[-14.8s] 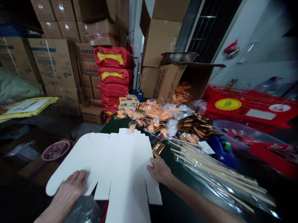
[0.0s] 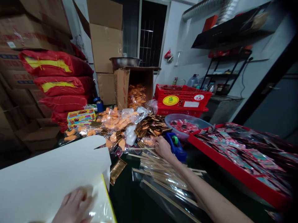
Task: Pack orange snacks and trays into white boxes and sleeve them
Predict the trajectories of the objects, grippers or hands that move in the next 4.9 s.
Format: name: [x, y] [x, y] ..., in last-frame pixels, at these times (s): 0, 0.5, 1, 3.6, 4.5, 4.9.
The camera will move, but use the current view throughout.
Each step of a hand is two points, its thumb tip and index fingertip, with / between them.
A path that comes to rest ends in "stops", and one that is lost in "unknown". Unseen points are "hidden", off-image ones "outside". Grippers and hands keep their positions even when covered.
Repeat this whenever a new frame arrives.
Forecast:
white die-cut box with yellow edges: [65, 195] [71, 186] [71, 186] hidden [57, 198] [57, 198]
wooden skewer in clear sleeve: [98, 209] outside stops
left hand: [89, 211]/[96, 203] [129, 158]/[133, 163] unknown
right hand: [155, 142]/[152, 142] [148, 148]/[147, 146] [154, 147]/[152, 145] unknown

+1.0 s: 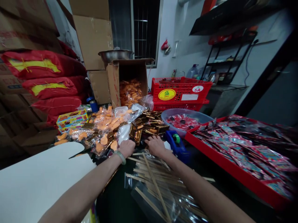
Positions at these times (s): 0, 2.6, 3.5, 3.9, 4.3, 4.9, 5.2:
white die-cut box with yellow edges: [51, 198] hidden [48, 208] stops
foil tray in clear wrap: [137, 111] [137, 111] [134, 113] [133, 111] [115, 152] [122, 186] [118, 168]

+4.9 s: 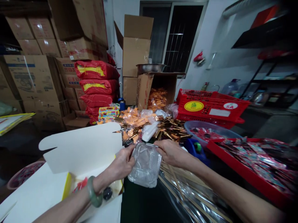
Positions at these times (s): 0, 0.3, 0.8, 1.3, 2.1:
foil tray in clear wrap: [145, 164] [144, 151] [153, 163] [145, 180] [136, 182]
left hand: [135, 160]/[141, 156] [136, 156]/[139, 137] [156, 176]/[153, 152] unknown
right hand: [156, 150]/[158, 157] [157, 145]/[158, 150] [164, 156]/[164, 164] [147, 167]/[145, 176] [129, 174]/[136, 179]

